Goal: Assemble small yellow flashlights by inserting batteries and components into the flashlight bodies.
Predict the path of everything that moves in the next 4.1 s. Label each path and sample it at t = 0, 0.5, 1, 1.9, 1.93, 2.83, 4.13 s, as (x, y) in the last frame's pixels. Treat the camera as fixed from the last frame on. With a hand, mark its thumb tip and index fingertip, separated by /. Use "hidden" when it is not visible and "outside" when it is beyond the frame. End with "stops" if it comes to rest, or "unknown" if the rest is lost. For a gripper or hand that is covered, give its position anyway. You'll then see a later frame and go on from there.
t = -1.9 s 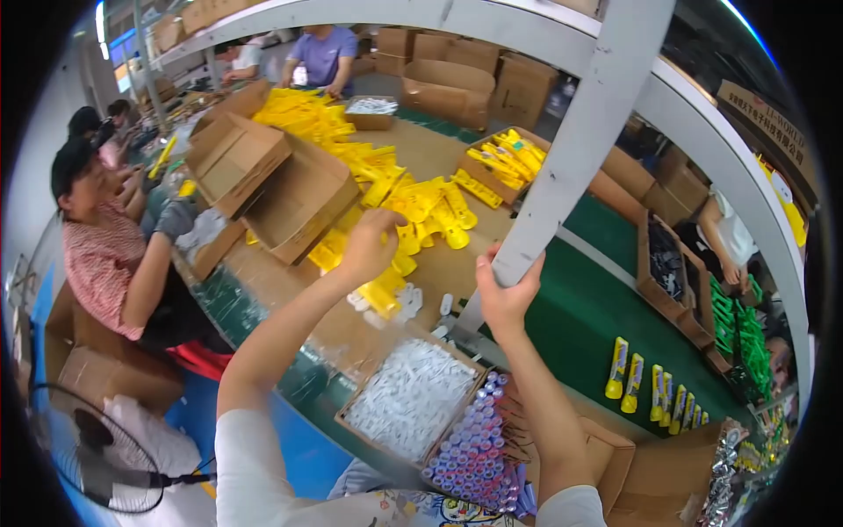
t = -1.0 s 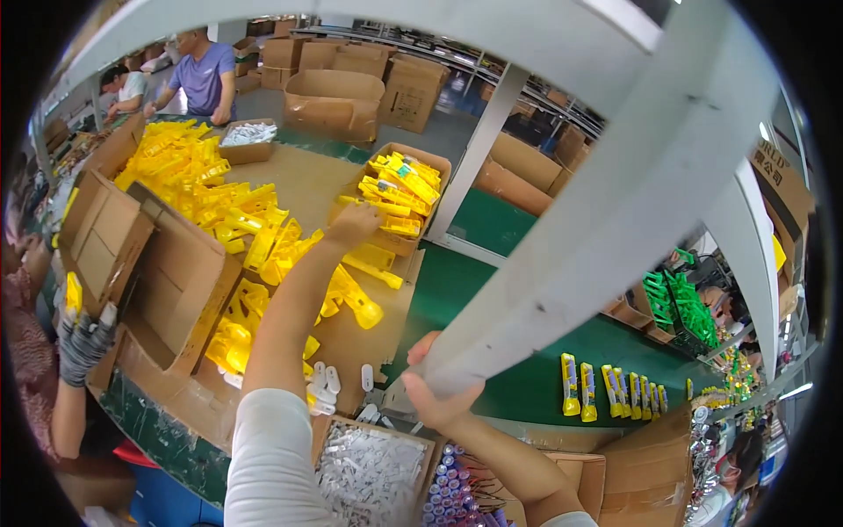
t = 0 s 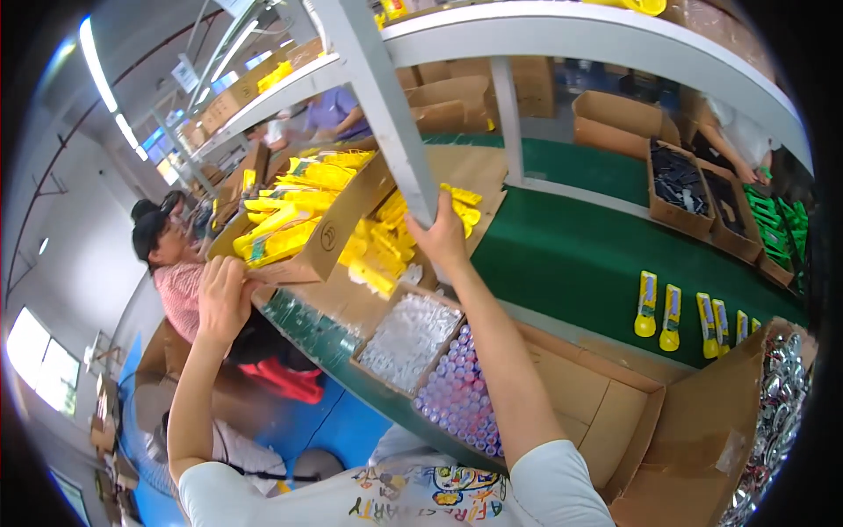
cardboard tray of yellow flashlight bodies: (303, 217) (279, 345) (321, 300) (313, 300) stops
yellow flashlight body: hidden hidden hidden (357, 305) (369, 321) (452, 380) (455, 399)
left hand: (253, 281)/(245, 274) (258, 408)/(251, 403) (347, 347)/(350, 340) (361, 313)/(372, 299) (369, 324)/(383, 306) (441, 388)/(458, 366) (452, 419)/(465, 381)
right hand: (406, 218)/(431, 192) (405, 215)/(429, 192) (405, 219)/(429, 194) (460, 276)/(465, 236) (450, 290)/(452, 250) (453, 390)/(461, 389) (515, 393)/(518, 385)

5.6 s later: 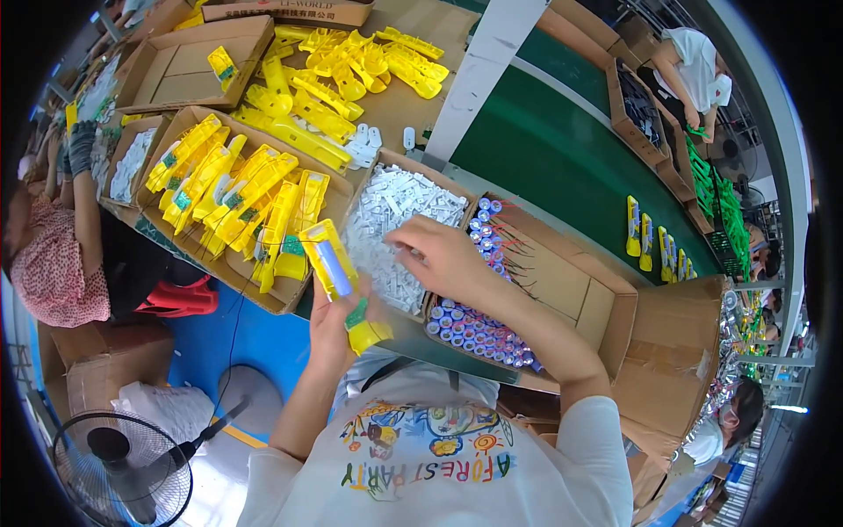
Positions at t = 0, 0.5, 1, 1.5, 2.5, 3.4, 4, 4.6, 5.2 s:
yellow flashlight body: (342, 285) (398, 322) (443, 315) (606, 214) (630, 230) stops
yellow flashlight body: hidden hidden hidden (249, 159) (472, 283) (458, 315) (462, 317) (465, 296) (358, 307)
purple battery with wires: (335, 269) (401, 296) (440, 298) (502, 274) (625, 219) stops
purple battery with wires: hidden hidden hidden hidden hidden hidden (520, 288) (474, 300) (346, 288)
small white plastic piece: hidden (418, 264) (436, 258) hidden hidden hidden hidden hidden hidden
left hand: (360, 299)/(346, 255) (412, 333)/(405, 290) (442, 322)/(439, 281) (236, 198)/(229, 168) (451, 311)/(453, 270) (460, 329)/(459, 281) (463, 328)/(468, 290) (463, 325)/(459, 271) (358, 296)/(357, 280)
right hand: (408, 264)/(392, 257) (428, 263)/(423, 257) (462, 250)/(452, 234) (601, 179)/(598, 165) (461, 300)/(468, 299) (507, 243)/(503, 225) (522, 273)/(522, 264) (476, 314)/(489, 302) (404, 242)/(406, 238)

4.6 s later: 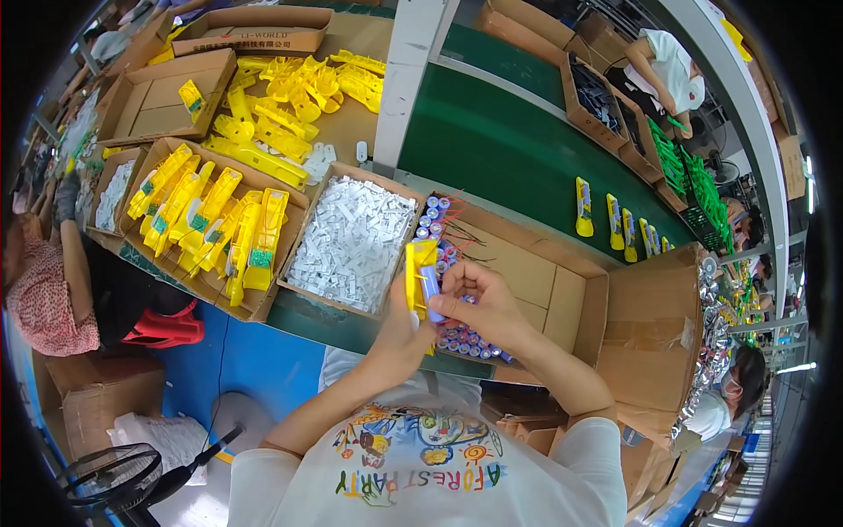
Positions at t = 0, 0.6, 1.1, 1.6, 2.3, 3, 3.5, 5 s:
yellow flashlight body: (421, 290) (312, 302) (335, 310) (360, 307) (386, 314) (579, 205) stops
yellow flashlight body: hidden hidden hidden hidden hidden (202, 232) (355, 260) (329, 290)
purple battery with wires: (431, 292) (302, 284) (329, 291) (363, 294) (394, 305) (497, 250) (579, 204) (579, 204)
small white plastic piece: hidden hidden (370, 235) (373, 265) (393, 271) hidden hidden hidden
left hand: (426, 321)/(417, 268) (321, 297)/(321, 284) (344, 302)/(344, 286) (376, 312)/(370, 288) (399, 327)/(399, 294) (236, 253)/(216, 220) (385, 292)/(376, 248) (352, 294)/(345, 259)
right hand: (434, 306)/(447, 294) (367, 247)/(369, 244) (371, 246)/(374, 242) (384, 265)/(379, 261) (403, 263)/(404, 244) (522, 193)/(514, 179) (409, 294)/(397, 286) (371, 239)/(363, 222)

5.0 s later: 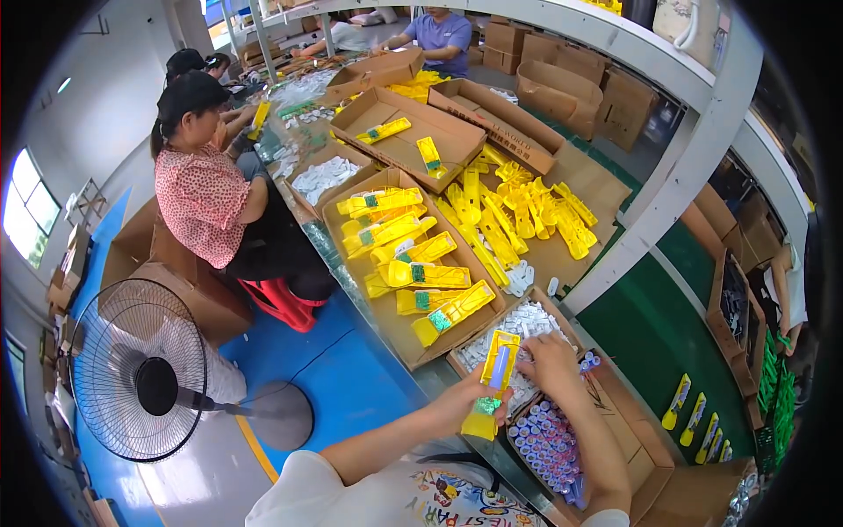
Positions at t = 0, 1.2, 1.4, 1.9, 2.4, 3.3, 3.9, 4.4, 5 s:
yellow flashlight body: (491, 383) (513, 418) (515, 409) (641, 359) (680, 393) stops
yellow flashlight body: hidden hidden hidden hidden (515, 355) (543, 410) (524, 403) (473, 376) (489, 394)
purple battery with wires: (499, 368) (510, 406) (512, 397) (648, 355) (680, 386) stops
purple battery with wires: hidden hidden hidden hidden hidden (574, 396) (530, 405) (474, 361) (495, 381)
small white plastic piece: hidden (547, 365) (526, 376) hidden hidden hidden hidden hidden hidden
left hand: (498, 394)/(503, 365) (497, 424)/(511, 397) (506, 413)/(512, 395) (461, 345)/(465, 324) (502, 366)/(505, 343) (526, 420)/(535, 403) (506, 426)/(524, 396) (452, 382)/(471, 354) (484, 394)/(490, 374)
right hand: (525, 359)/(526, 343) (545, 372)/(553, 358) (531, 387)/(541, 369) (672, 342)/(671, 330) (560, 383)/(564, 360) (566, 402)/(566, 400) (518, 408)/(528, 413) (509, 367)/(506, 363) (521, 358)/(517, 344)

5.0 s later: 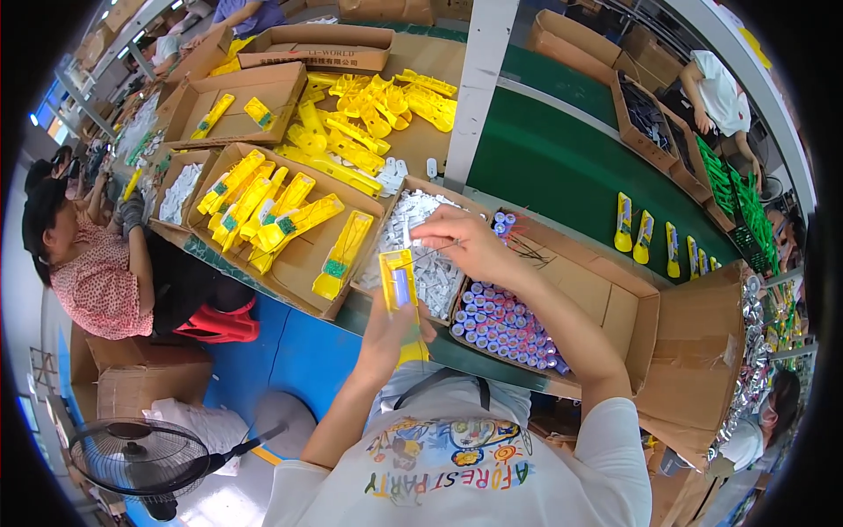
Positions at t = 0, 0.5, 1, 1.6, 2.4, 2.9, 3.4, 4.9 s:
yellow flashlight body: (403, 304) (431, 304) (600, 208) (624, 217) stops
yellow flashlight body: (342, 254) (342, 254) (315, 211) (448, 278) (458, 298) (480, 306) (368, 294) (600, 215)
purple battery with wires: (402, 289) (430, 292) (600, 200) (613, 204) (613, 204) (613, 204) (613, 204) hidden
purple battery with wires: hidden (535, 287) (535, 287) (535, 287) (527, 289) (488, 306) (361, 280) (602, 208)
small white plastic piece: (407, 237) (419, 259) hidden hidden hidden hidden hidden hidden
left hand: (406, 306)/(404, 282) (437, 314)/(431, 279) (335, 256)/(321, 223) (463, 327)/(446, 275) (456, 320)/(457, 280) (473, 333)/(478, 291) (376, 308)/(368, 279) (282, 231)/(283, 197)
right hand: (423, 251)/(412, 239) (434, 251)/(430, 240) (608, 176)/(607, 169) (459, 323)/(461, 311) (534, 305)/(534, 294) (483, 330)/(499, 322) (422, 266)/(417, 255) (612, 179)/(605, 171)

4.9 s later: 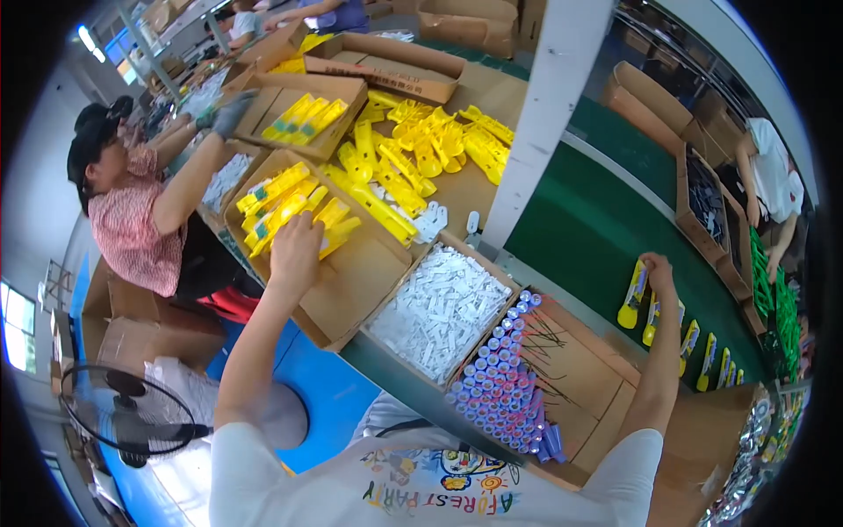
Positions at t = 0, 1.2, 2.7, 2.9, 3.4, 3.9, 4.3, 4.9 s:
yellow flashlight body: (634, 292) (640, 309) stops
yellow flashlight body: (320, 221) (457, 369) (407, 368) (419, 368) (425, 376) (435, 360) (488, 376) (631, 287)
yellow flashlight body: hidden (314, 232) (314, 232) (314, 232) (314, 232) (314, 232) (314, 232) (318, 213)
purple battery with wires: hidden hidden (396, 351) (411, 355) (422, 361) (429, 363) (486, 366) (635, 280)
small white plastic piece: hidden hidden (445, 309) (453, 329) (461, 316) (447, 332) hidden hidden
left hand: (310, 249)/(318, 216) (459, 388)/(466, 352) (407, 355)/(416, 338) (425, 367)/(430, 344) (433, 376)/(439, 344) (442, 379)/(440, 343) (446, 388)/(465, 349) (319, 256)/(318, 227)
right hand: (654, 259)/(649, 249) (534, 375)/(529, 358) (453, 319)/(454, 313) (454, 322)/(452, 318) (461, 326)/(458, 311) (461, 337)/(469, 335) (529, 316)/(525, 304) (576, 294)/(574, 282)

